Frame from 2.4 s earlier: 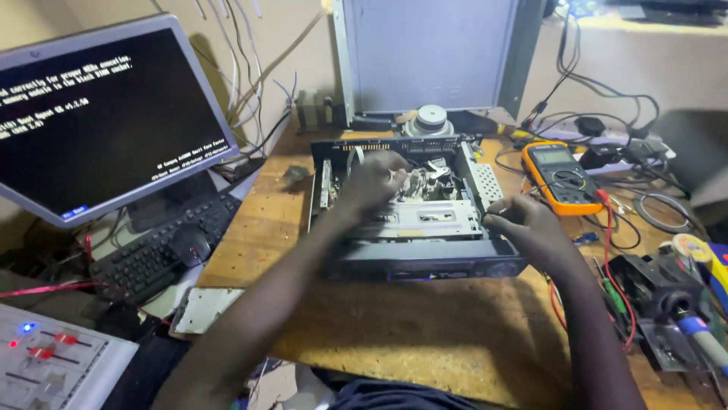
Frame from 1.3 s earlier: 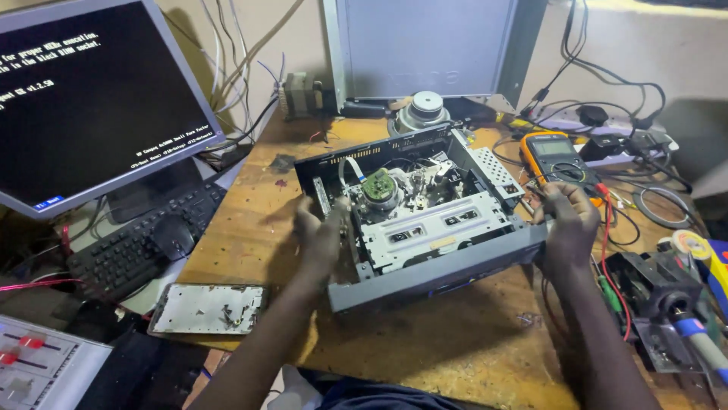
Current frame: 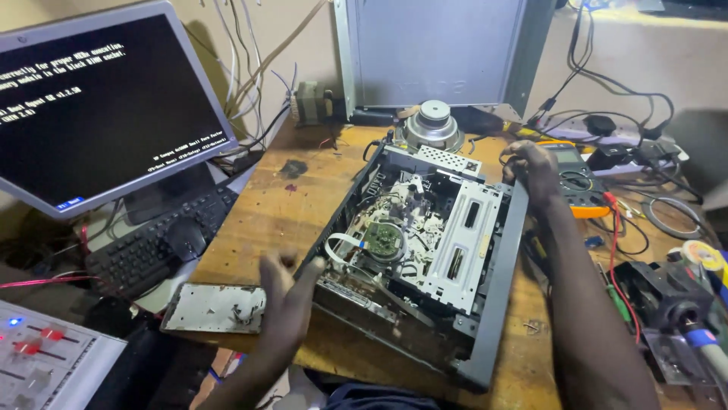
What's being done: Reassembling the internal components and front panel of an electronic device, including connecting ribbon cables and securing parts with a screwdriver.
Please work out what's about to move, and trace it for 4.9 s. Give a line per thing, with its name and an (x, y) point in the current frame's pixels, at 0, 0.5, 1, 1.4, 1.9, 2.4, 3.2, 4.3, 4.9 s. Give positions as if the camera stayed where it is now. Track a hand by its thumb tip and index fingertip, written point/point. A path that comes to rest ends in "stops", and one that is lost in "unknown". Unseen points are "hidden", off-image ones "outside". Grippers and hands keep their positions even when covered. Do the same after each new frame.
left hand: (318, 261)/(297, 261) (407, 172)/(407, 174) (409, 175)/(396, 195) (401, 175)/(401, 184) (404, 173)/(400, 187) (402, 174)/(398, 184) (400, 173)/(398, 181) (408, 198)/(424, 186) (412, 199)/(414, 176)
right hand: (513, 145)/(505, 153) (509, 149)/(499, 153) (475, 161)/(478, 139) (413, 204)/(419, 182) (408, 190)/(418, 181) (408, 191)/(419, 181) (409, 191)/(410, 180) (442, 174)/(429, 163) (436, 197)/(430, 192)

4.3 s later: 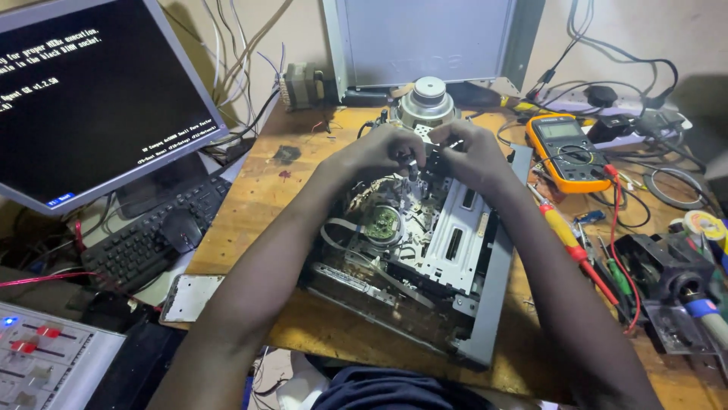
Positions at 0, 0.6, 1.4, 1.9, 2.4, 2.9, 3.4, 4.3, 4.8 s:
right hand: (441, 150)/(427, 139) (435, 174)/(429, 169) (435, 175)/(428, 167) (423, 183)/(424, 169) (422, 185)/(422, 172) (422, 183)/(427, 178) (423, 179)/(426, 175) (423, 180)/(426, 173) (419, 172)/(424, 163)

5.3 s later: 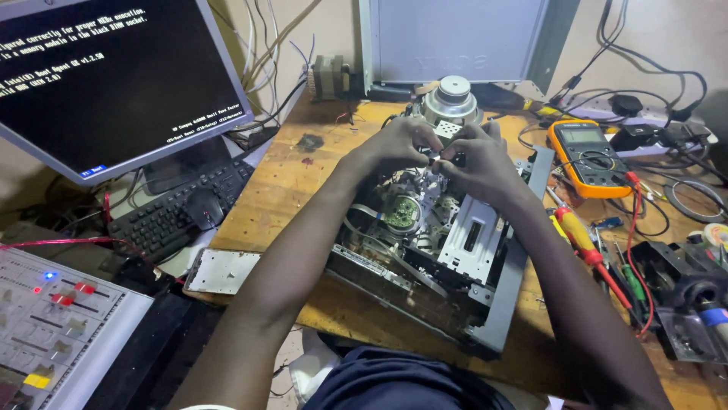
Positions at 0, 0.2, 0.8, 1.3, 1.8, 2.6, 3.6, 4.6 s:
open VCR chassis: (435, 232) (433, 231) (434, 231) (435, 230) (437, 229) (431, 224) (444, 245) (432, 244)
left hand: (426, 163)/(442, 152) (423, 162)/(441, 151) (408, 168)/(437, 148) (412, 181)/(422, 173) (412, 179)/(428, 164) (404, 193)/(421, 180) (408, 200)/(423, 187) (399, 189)/(416, 184)
right hand: (438, 167)/(444, 162) (439, 169)/(441, 158) (442, 166)/(445, 156) (450, 164)/(448, 157) (450, 167)/(450, 159) (535, 169)/(534, 157) (581, 224)/(572, 223) (578, 200)/(581, 200)

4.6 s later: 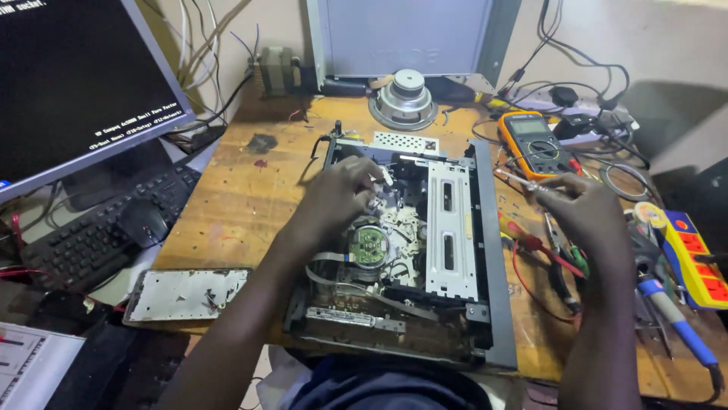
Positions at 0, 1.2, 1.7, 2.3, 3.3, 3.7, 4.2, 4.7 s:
clear tester screwdriver: (523, 182) (399, 184) (402, 181) (406, 173) (411, 152) (406, 166) stops
left hand: (363, 193)/(380, 187) (371, 206)/(383, 200) (379, 204)/(389, 196) (369, 193)/(392, 188) (376, 193)/(385, 182) (383, 197)/(390, 187) stops
right hand: (536, 194)/(537, 193) (402, 193)/(405, 180) (403, 193)/(400, 180) (416, 176)/(406, 166) (413, 139)/(409, 122) (398, 167)/(408, 144) (395, 170)/(405, 150) (395, 171)/(406, 150)

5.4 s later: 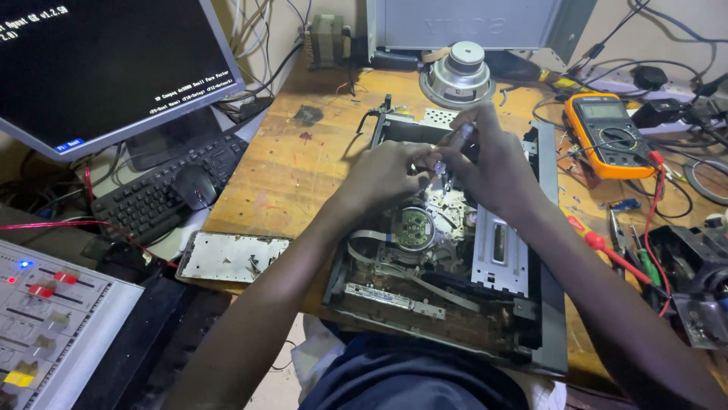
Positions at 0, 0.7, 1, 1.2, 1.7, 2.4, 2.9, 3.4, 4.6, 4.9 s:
red and yellow screwdriver: (593, 239) (593, 239) (593, 239) (593, 239) (589, 203) (495, 130) (489, 137) (481, 147) (499, 156) (485, 166)
clear tester screwdriver: (455, 143) (530, 95) (589, 160) (577, 186) (585, 187) (613, 193) stops
left hand: (430, 182)/(436, 173) (414, 165)/(437, 172) (443, 196)/(438, 198) (447, 200)/(440, 202) (442, 203)/(444, 206) (466, 184)/(472, 175) (471, 180)/(463, 185) (462, 186)/(458, 186) (469, 196)/(455, 180) (468, 188)/(475, 181)
right hand: (441, 153)/(456, 127) (524, 89)/(521, 71) (583, 165)/(575, 145) (568, 192)/(563, 172) (566, 211)/(570, 190) (488, 132)/(502, 76) (487, 136)/(493, 92) (496, 99)/(470, 98) (506, 49)/(479, 118) (505, 48)/(482, 122)

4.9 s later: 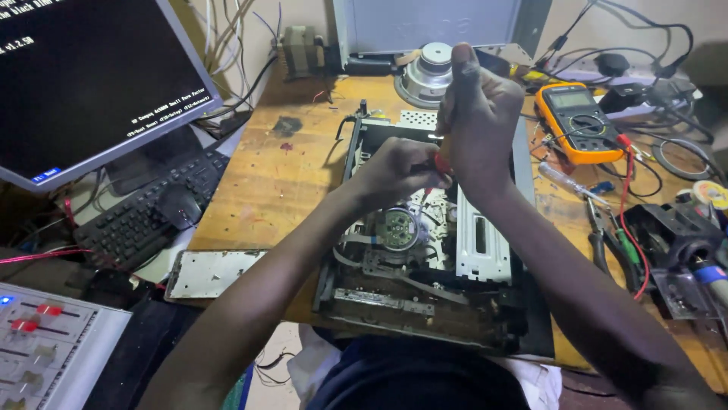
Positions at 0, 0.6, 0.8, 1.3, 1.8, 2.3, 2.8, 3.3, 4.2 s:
red and yellow screwdriver: (442, 163) (440, 159) (435, 161) (455, 151) (507, 134) (507, 131) (571, 181) (555, 193) (548, 223)
left hand: (446, 185)/(451, 178) (448, 189)/(437, 174) (452, 188)/(438, 176) (436, 180)/(442, 183) (440, 168)/(457, 158) (428, 160)/(448, 150) (374, 160)/(381, 160) (374, 182)/(368, 184) (379, 172)/(373, 181)
right hand: (461, 50)/(448, 121) (437, 90)/(432, 118) (446, 69)/(440, 124) (451, 117)/(459, 133) (531, 90)/(524, 110) (532, 93)/(528, 106) (539, 130)/(521, 139) (532, 145)/(527, 152) (526, 177)/(521, 180)

